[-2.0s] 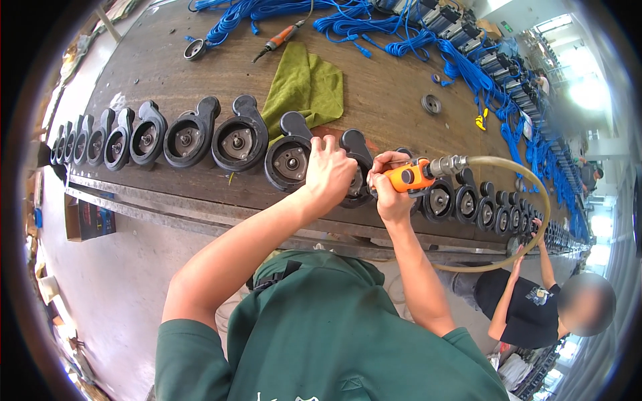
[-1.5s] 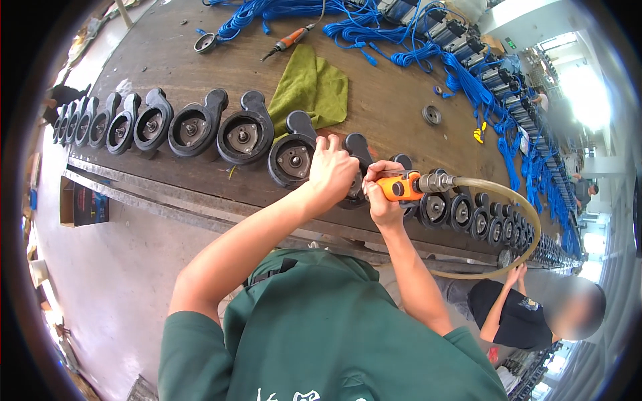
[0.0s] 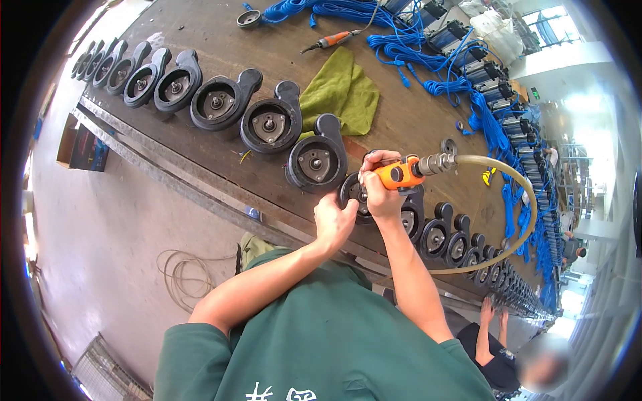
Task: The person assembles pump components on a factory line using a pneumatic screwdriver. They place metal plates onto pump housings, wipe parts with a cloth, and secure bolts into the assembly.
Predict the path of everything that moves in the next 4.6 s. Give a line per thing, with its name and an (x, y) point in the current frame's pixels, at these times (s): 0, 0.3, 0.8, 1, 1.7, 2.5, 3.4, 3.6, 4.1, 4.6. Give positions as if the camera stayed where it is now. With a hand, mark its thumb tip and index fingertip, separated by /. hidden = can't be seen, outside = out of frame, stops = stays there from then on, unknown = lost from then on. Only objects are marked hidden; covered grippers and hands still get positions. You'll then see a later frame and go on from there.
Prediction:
orange pneumatic screwdriver with air hose: (399, 174) (396, 180) (434, 181) (436, 180) (427, 178) (424, 212) (438, 232) (480, 273) (469, 269) (468, 250)
left hand: (352, 200)/(346, 193) (353, 199)/(346, 192) (352, 198)/(344, 195) (352, 198)/(344, 195) (350, 199)/(344, 195) (351, 200)/(345, 194) (343, 204)/(337, 203) (375, 231)/(369, 224) (396, 230)/(406, 209) (391, 231)/(404, 208)
right hand: (369, 171)/(374, 158) (363, 175)/(370, 161) (406, 169)/(413, 156) (408, 169)/(415, 156) (398, 170)/(405, 158) (395, 202)/(403, 185) (409, 216)/(423, 196) (460, 248)/(476, 238) (455, 249)/(468, 241) (452, 233)/(464, 225)

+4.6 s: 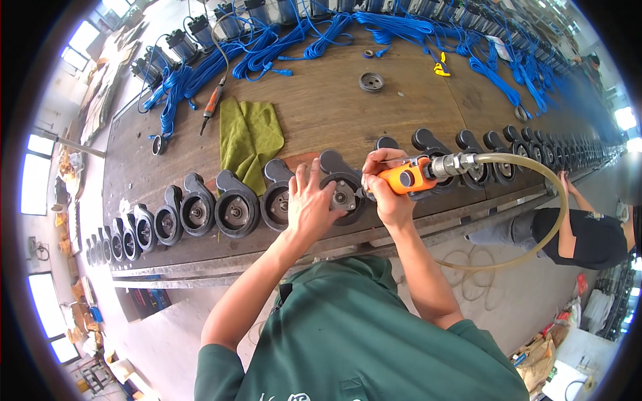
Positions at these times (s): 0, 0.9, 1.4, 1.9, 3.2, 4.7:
orange pneumatic screwdriver with air hose: (408, 176) (383, 157) (378, 152) (368, 156) (381, 191) (381, 179)
left hand: (341, 211)/(335, 183) (340, 212)/(332, 193) (340, 209)/(331, 195) (339, 206)/(332, 196) (333, 200)/(331, 194) (338, 203)/(331, 204)
right hand: (369, 176)/(374, 157) (349, 161)/(351, 147) (345, 160)/(347, 148) (340, 163)/(338, 150) (351, 196)/(350, 181) (349, 185)/(345, 169)

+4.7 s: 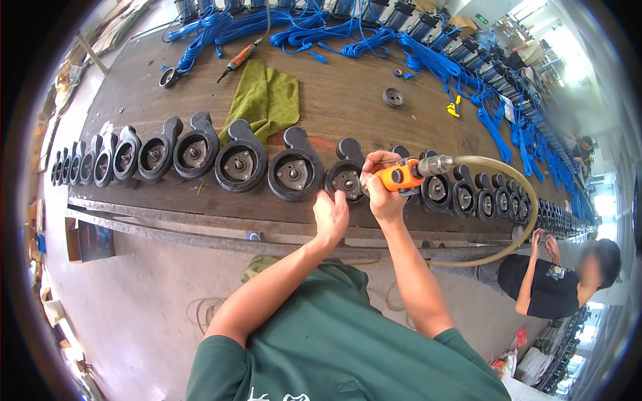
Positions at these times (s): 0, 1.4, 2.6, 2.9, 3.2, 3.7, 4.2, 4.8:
orange pneumatic screwdriver with air hose: (400, 175) (368, 161) (406, 151) (398, 157) (396, 154) (411, 187) (402, 192) (393, 188)
left hand: (340, 190)/(329, 190) (346, 187)/(329, 189) (342, 192)/(331, 193) (342, 192)/(331, 191) (343, 192)/(330, 191) (342, 192)/(332, 193) (344, 194)/(332, 193) (300, 125)/(304, 127)
right hand: (368, 173)/(372, 157) (337, 165)/(340, 154) (376, 147)/(381, 135) (369, 156)/(373, 143) (369, 152)/(373, 139) (381, 181)/(385, 166) (372, 187)/(377, 174) (370, 181)/(378, 166)

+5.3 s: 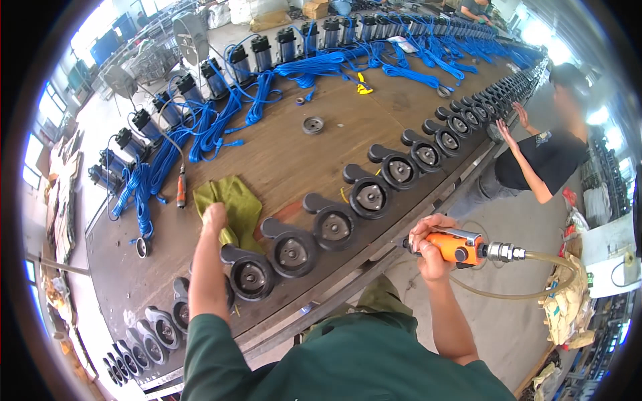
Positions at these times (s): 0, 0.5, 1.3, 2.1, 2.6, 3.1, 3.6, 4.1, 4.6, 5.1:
orange pneumatic screwdriver with air hose: (454, 248) (481, 164) (459, 152) (432, 159) (403, 161) (397, 155) (386, 149) (380, 148) (383, 153) (399, 162)
green cloth: (233, 209) (198, 183) (370, 254) stops
left hand: (224, 213)/(218, 213) (143, 245)/(138, 238) (377, 205)/(368, 197) (365, 213)/(360, 189) (367, 214)/(354, 198) (367, 214)/(353, 207) stops
right hand: (421, 242)/(428, 219) (462, 170)/(459, 153) (440, 159)/(434, 144) (409, 167)/(407, 151) (380, 173)/(379, 161) (375, 168)/(373, 156) (366, 161)/(364, 150) (363, 163)/(360, 154) (364, 167)/(360, 157) (381, 179)/(376, 167)

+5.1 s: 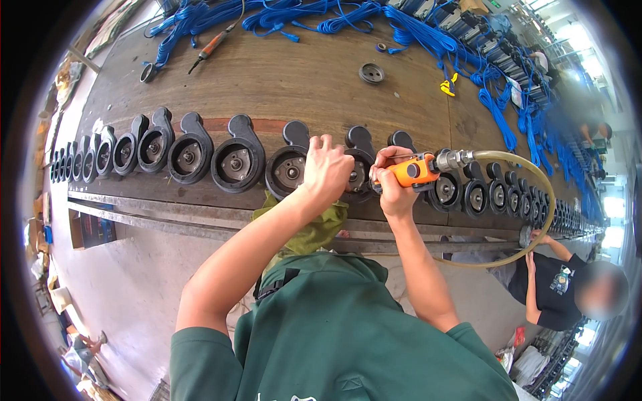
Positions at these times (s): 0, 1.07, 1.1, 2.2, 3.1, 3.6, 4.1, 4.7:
orange pneumatic screwdriver with air hose: (413, 170) (399, 153) (395, 149) (361, 155) (361, 148) (369, 143) (410, 141) (402, 143)
left hand: (345, 185)/(340, 170) (342, 185)/(335, 193) (342, 184)/(336, 191) (344, 181)/(335, 182) (344, 176)/(336, 184) stops
right hand: (380, 168)/(385, 153) (363, 152)/(366, 134) (362, 151)/(364, 133) (333, 160)/(333, 147) (333, 155)/(334, 144) (343, 148)/(341, 131) (380, 139)/(383, 126) (367, 143)/(370, 135)

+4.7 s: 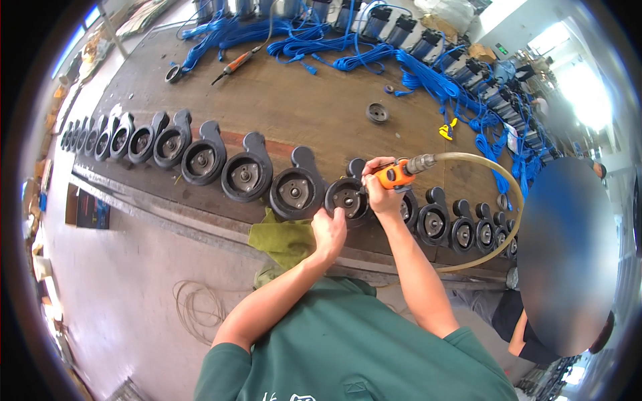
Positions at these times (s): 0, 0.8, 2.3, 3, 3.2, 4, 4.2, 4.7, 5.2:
orange pneumatic screwdriver with air hose: (394, 174) (383, 196) (396, 210) (384, 211) (383, 207) (443, 256) (456, 254) (465, 242) (467, 225)
left hand: (334, 209)/(329, 214) (337, 204)/(329, 206) (341, 213)/(335, 213) (341, 213)/(339, 214) (340, 215)/(336, 215) (385, 208)/(384, 200) (374, 211)/(372, 198) (383, 217)/(384, 195) (383, 216)/(393, 196)
right hand: (363, 173)/(367, 166) (365, 192)/(372, 180) (369, 204)/(375, 190) (358, 207)/(362, 195) (358, 204)/(363, 190) (428, 241)/(437, 234) (444, 242)/(453, 235) (445, 230)/(456, 219) (445, 216)/(455, 204)

